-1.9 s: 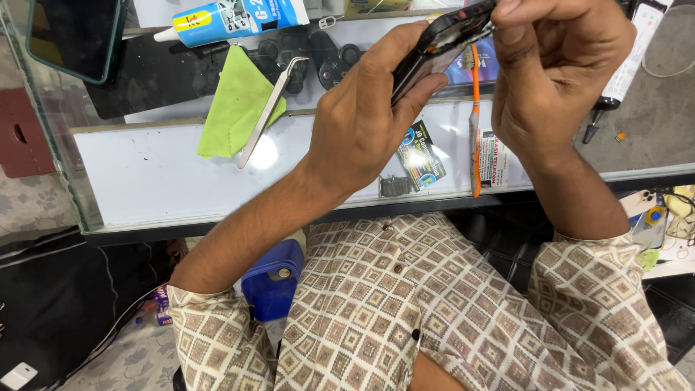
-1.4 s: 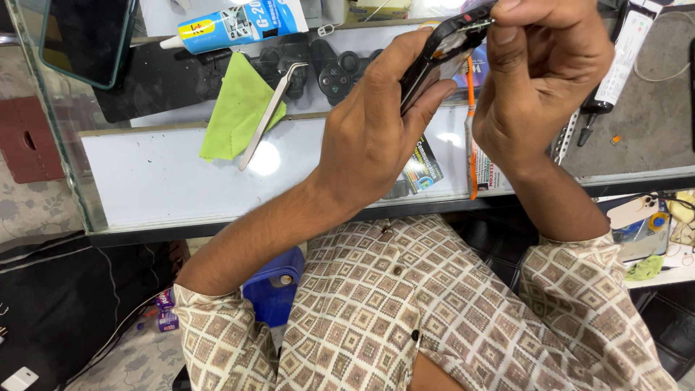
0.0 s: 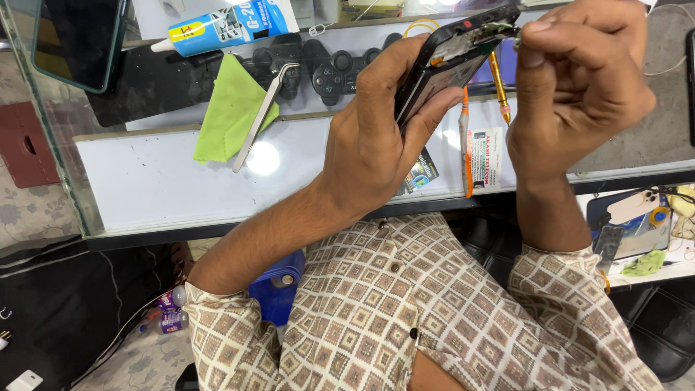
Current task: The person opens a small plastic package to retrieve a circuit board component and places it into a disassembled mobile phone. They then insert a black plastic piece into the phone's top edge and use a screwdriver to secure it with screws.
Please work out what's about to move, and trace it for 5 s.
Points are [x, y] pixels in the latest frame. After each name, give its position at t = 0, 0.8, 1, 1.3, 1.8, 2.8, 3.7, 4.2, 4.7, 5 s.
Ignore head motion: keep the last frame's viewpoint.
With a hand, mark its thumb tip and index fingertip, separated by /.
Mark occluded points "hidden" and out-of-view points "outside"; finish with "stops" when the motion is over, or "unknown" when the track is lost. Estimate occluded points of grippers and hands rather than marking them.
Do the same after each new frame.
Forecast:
disassembled black phone: [447, 67] [453, 77] [451, 78] [453, 78] [442, 95] [432, 103] [419, 114] [416, 129] [412, 165] [413, 164]
small green circuit board: [491, 34] [502, 45] [491, 52] [483, 60] [481, 76] [438, 76] [425, 73] [418, 76] [411, 112] [409, 111]
left hand: [457, 99]/[413, 46] [456, 112]/[414, 49] [453, 112]/[413, 49] [452, 112]/[429, 62] [450, 118]/[460, 91] [441, 127]/[456, 102] [440, 128]/[451, 107] [431, 129]/[437, 105] [419, 148]/[422, 134] [420, 148]/[421, 134]
right hand: [529, 33]/[538, 30] [538, 37]/[545, 37] [526, 44]/[531, 35] [513, 55]/[520, 53] [490, 80]/[505, 82] [459, 69]/[471, 67] [442, 77]/[441, 64] [431, 87]/[427, 78] [425, 119]/[429, 97] [422, 117]/[428, 101]

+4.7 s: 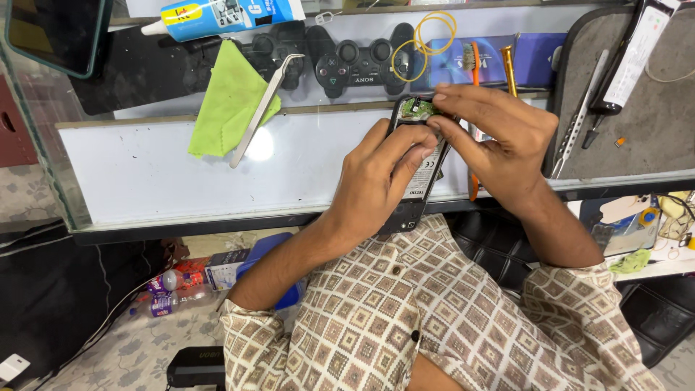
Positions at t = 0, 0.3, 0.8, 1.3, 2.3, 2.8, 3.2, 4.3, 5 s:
disassembled black phone: [417, 165] [418, 164] [416, 165] [416, 166] [413, 195] [405, 198] stops
small green circuit board: [419, 110] [415, 108] [418, 109] [418, 111] [418, 154] [409, 152] stops
left hand: [425, 148]/[429, 133] [426, 148]/[428, 133] [425, 147]/[428, 135] [424, 150]/[427, 136] [407, 162]/[412, 126] [386, 150]/[398, 136] [386, 150]/[402, 131] [385, 159]/[401, 133] [372, 172]/[391, 131]
right hand: [433, 117]/[439, 95] [429, 114]/[437, 99] [428, 116]/[443, 100] [428, 117]/[444, 97] [434, 157]/[439, 138] [421, 163]/[430, 146] [422, 154]/[427, 144] [413, 157]/[418, 137] [413, 161]/[416, 141]

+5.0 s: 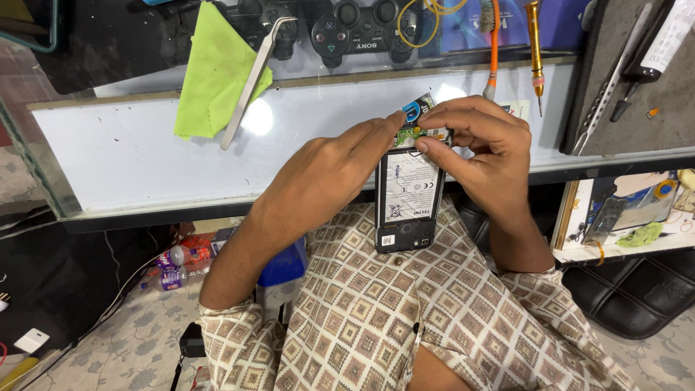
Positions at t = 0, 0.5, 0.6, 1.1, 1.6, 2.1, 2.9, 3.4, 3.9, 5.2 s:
small green circuit board: [414, 136] [406, 133] [405, 132] [404, 114] [406, 118] [403, 121] [408, 128] [409, 132] [404, 128] [396, 144]
left hand: [372, 157]/[395, 109] [357, 154]/[381, 109] [359, 150]/[381, 108] [383, 120]/[402, 89] [386, 136]/[403, 87] [384, 139]/[401, 92] [391, 133]/[401, 108] [394, 137]/[403, 118] [392, 135]/[396, 119] [388, 155]/[394, 134]
right hand: [419, 142]/[423, 120] [416, 138]/[418, 117] [419, 135]/[417, 115] [422, 119]/[420, 97] [428, 123]/[428, 103] [422, 125]/[424, 110] [421, 133]/[430, 118] [422, 131]/[431, 112] [409, 132]/[412, 115] [404, 146]/[412, 135]

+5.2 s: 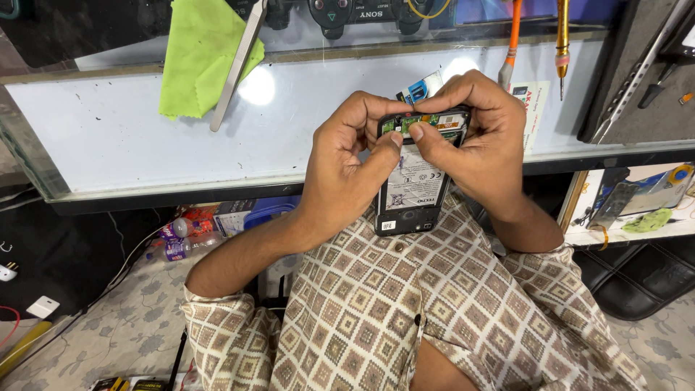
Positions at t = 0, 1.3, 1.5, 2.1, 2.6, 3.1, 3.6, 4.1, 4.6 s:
small green circuit board: [408, 125] [409, 152] [416, 146] [398, 139] [400, 154] [395, 151] [404, 151] [412, 137] [409, 134]
left hand: [398, 137]/[407, 114] [399, 159]/[403, 151] [400, 161]/[411, 141] [386, 147]/[390, 136] [386, 163]/[392, 142] [385, 158]/[388, 150] [394, 165]/[396, 148] [397, 150]/[396, 135] [395, 145]/[393, 130]
right hand: [416, 127]/[426, 115] [418, 154]/[437, 140] [424, 148]/[443, 140] [406, 157]/[422, 119] [408, 161]/[425, 126] [403, 166]/[419, 135] [418, 155]/[430, 140] [433, 150]/[462, 106] [420, 150]/[436, 134]

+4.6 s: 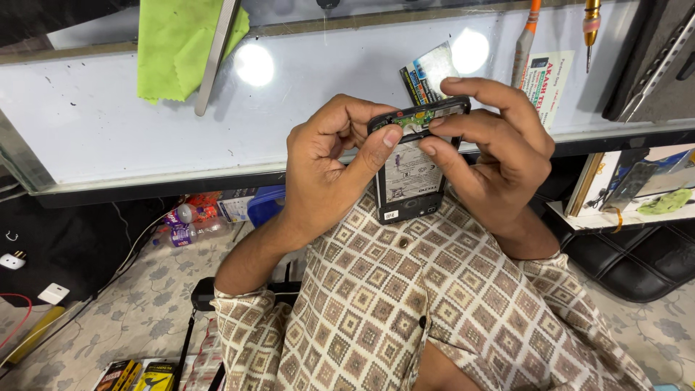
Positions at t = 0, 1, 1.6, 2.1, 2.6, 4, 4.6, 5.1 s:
disassembled black phone: [413, 163] [413, 163] [410, 168] [410, 170] [412, 171] [396, 145] [369, 139] [362, 96]
small green circuit board: [410, 124] [401, 127] [396, 138] [394, 138] [399, 141] [375, 100] [342, 93] [358, 14]
left hand: [394, 137]/[392, 119] [405, 138]/[412, 101] [403, 150]/[410, 116] [409, 145]/[403, 133] [404, 151]/[408, 131] [387, 123]/[385, 90] [358, 114]/[351, 75] [361, 47]/[328, 9]
right hand: [422, 141]/[440, 123] [426, 141]/[436, 126] [419, 153]/[429, 135] [417, 152]/[427, 134] [421, 158]/[431, 141] outside outside [607, 6]/outside

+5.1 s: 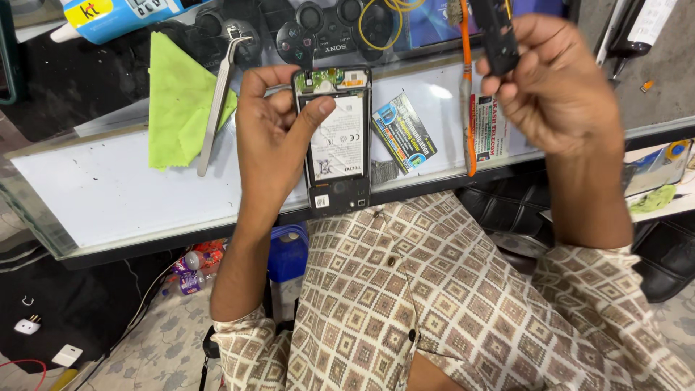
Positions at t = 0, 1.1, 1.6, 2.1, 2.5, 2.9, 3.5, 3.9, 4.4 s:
disassembled black phone: [336, 141] [339, 125] [328, 134] stops
small green circuit board: [320, 79] [334, 56] [325, 60] stops
black plastic cover piece: [495, 30] [410, 72] [395, 75] [404, 75] [432, 52] [486, 39] [451, 42] [432, 47] [435, 68]
left hand: [329, 102]/[299, 76] [345, 78]/[304, 34] [396, 131]/[406, 109] [408, 123]/[414, 112] [391, 81]/[400, 54] [414, 65]/[418, 56] [408, 55]/[415, 48] [425, 46]/outside [420, 71]/[420, 39]
right hand: [526, 49]/[503, 45] [422, 109]/[396, 90] [423, 113]/[408, 101] [428, 119]/[418, 111] [441, 94]/[427, 74] [467, 86]/[487, 46] [448, 79]/[471, 40] [436, 76]/[457, 32] [443, 82]/[464, 67]

